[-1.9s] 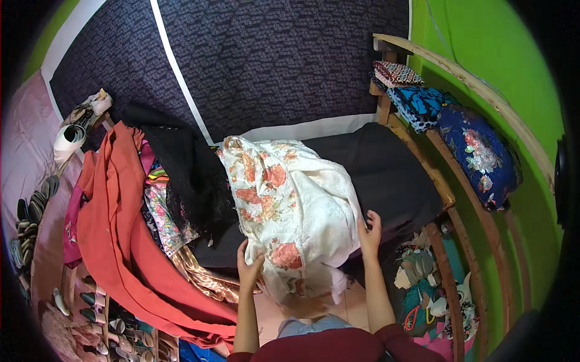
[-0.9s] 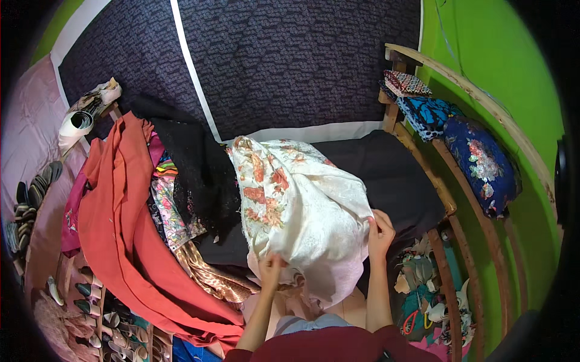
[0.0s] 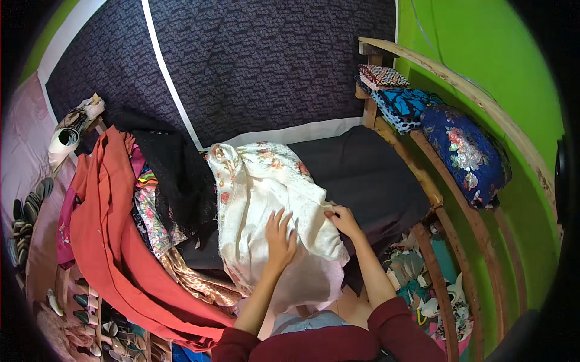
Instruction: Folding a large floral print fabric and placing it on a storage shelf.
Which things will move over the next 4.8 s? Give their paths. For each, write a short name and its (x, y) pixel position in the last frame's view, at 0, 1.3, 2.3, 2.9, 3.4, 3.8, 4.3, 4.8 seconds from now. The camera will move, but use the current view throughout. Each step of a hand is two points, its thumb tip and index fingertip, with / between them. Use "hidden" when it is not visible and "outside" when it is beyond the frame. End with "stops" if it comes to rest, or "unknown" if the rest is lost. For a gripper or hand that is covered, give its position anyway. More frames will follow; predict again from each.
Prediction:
white floral print fabric: (276, 217) (272, 223) (276, 227) (276, 222) (268, 223) (262, 221) (260, 207) (261, 205)
left hand: (297, 234)/(292, 214) (294, 213)/(291, 204) (287, 216)/(291, 205) (245, 251)/(246, 247) (241, 270)/(231, 267) (241, 269)/(233, 270) (244, 266)/(230, 259) (255, 242)/(242, 233)
right hand: (333, 212)/(333, 202) (334, 287)/(337, 275) (260, 319)/(256, 308) (266, 319)/(264, 308) (332, 264)/(333, 257) (280, 244)/(278, 237) (248, 168)/(252, 165) (254, 162)/(253, 161)

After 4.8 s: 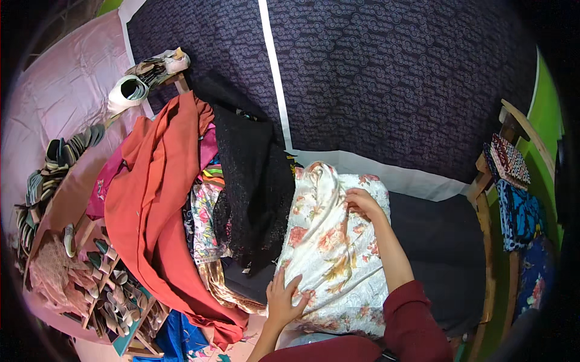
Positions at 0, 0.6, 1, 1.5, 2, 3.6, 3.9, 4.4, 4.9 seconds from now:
white floral print fabric: (333, 253) (330, 245) (326, 243) (324, 233) (329, 234) (322, 233) (325, 233) (318, 235) (327, 234)
left hand: (308, 294)/(300, 278) (292, 288)/(284, 281) (286, 299)/(271, 300) (303, 299)/(289, 297) (294, 292)/(286, 292) (286, 282)/(280, 279) (296, 293)/(290, 283) (268, 286)/(268, 289) (308, 273)/(299, 253)
right hand: (345, 197)/(344, 193) (307, 163)/(312, 168) (311, 163)/(308, 159) (303, 155)/(303, 156) (309, 161)/(315, 161) (292, 171)/(287, 163) (299, 166)/(303, 167) (286, 162)/(291, 156) (318, 194)/(313, 182)

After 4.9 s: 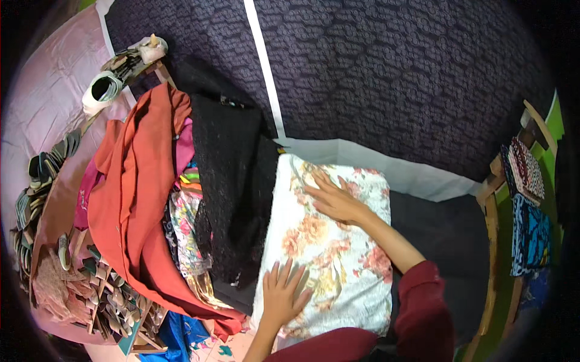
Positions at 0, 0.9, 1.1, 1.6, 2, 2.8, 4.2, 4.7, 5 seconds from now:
white floral print fabric: (326, 246) (335, 256) (333, 252) (334, 240) (336, 242) (330, 239) (331, 259) (332, 274) (321, 286)
left hand: (304, 290)/(295, 268) (304, 221)/(298, 211) (307, 170)/(303, 157) (290, 146)/(288, 146) (297, 151)/(290, 152) (295, 147)/(290, 148) (279, 303)/(266, 296) (274, 315)/(276, 304) (265, 310)/(272, 298)
right hand: (318, 199)/(313, 185) (397, 207)/(396, 201) (384, 175)/(383, 171) (374, 176)/(371, 178) (383, 163)/(384, 164) (384, 170)/(385, 172) (384, 299)/(403, 281) (374, 324)/(391, 305) (370, 329)/(387, 311)

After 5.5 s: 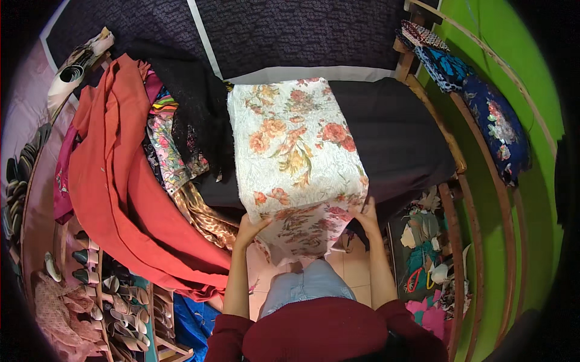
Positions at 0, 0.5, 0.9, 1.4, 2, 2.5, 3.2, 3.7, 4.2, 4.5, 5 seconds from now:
white floral print fabric: (297, 172) (299, 175) (297, 181) (298, 190) (303, 204) (311, 211) (309, 218) (323, 286) outside (330, 352) (330, 336)
left hand: (270, 220)/(267, 213) (264, 237)/(260, 231) (266, 242)/(262, 234) (260, 252)/(253, 236) (270, 270)/(259, 250) (271, 272)/(244, 256) (270, 281)/(267, 274) (228, 301)/(218, 292) outside/(209, 342) (260, 354)/(242, 334) (280, 317)/(276, 301)
right hand: (350, 208)/(362, 196) (350, 226)/(350, 221) (350, 225)/(349, 217) (360, 230)/(364, 209) (360, 249)/(358, 235) (367, 249)/(385, 227) (367, 256)/(364, 249) (425, 273)/(424, 263) (429, 353)/(450, 312) (411, 330)/(426, 301) (397, 304)/(403, 291)

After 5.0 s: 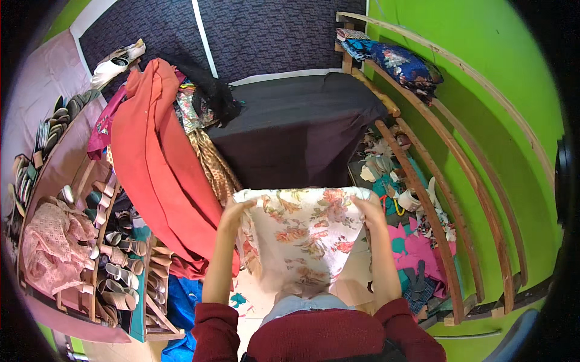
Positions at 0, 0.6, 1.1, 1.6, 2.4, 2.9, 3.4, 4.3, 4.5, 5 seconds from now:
white floral print fabric: (301, 231) (297, 202) (287, 182) (276, 171) (270, 162) (276, 156) (282, 104) (288, 97) (287, 107) (287, 99)
left hand: (255, 201)/(253, 190) (244, 157)/(231, 151) (236, 144)/(210, 129) (233, 133)/(215, 118) (225, 130)/(222, 116) (232, 121)/(229, 113) (242, 65)/(232, 57) (255, 62)/(254, 56) (255, 71)/(253, 66) (250, 75)/(253, 70)
right hand: (355, 196)/(358, 188) (360, 159)/(379, 150) (352, 143)/(377, 128) (338, 129)/(363, 121) (321, 140)/(328, 117) (336, 126)/(334, 115) (329, 63)/(332, 58) (308, 60)/(309, 56) (306, 68)/(307, 64) (314, 69)/(313, 64)

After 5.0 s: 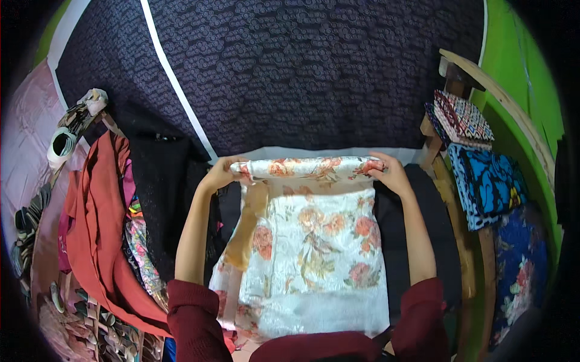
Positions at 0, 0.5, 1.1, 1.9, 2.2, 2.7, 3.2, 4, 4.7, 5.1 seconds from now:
white floral print fabric: (306, 244) (307, 281) (302, 281) (312, 236) (310, 242) (314, 241) (304, 244) (305, 250) (305, 248) (311, 245)
left hand: (246, 178)/(252, 163) (238, 310)/(245, 297) (250, 285)/(225, 267) (257, 196)/(253, 185) (270, 196)/(245, 182) (262, 208)/(265, 189) (238, 296)/(252, 274) (259, 307)/(254, 287) (296, 248)/(284, 222) (275, 219)/(253, 203)
right hand: (371, 173)/(370, 156) (383, 302)/(380, 289) (378, 274)/(400, 259) (371, 190)/(380, 171) (362, 189)/(386, 174) (365, 195)/(360, 182) (385, 294)/(367, 274) (368, 302)/(378, 287) (321, 255)/(323, 234) (365, 202)/(375, 185)

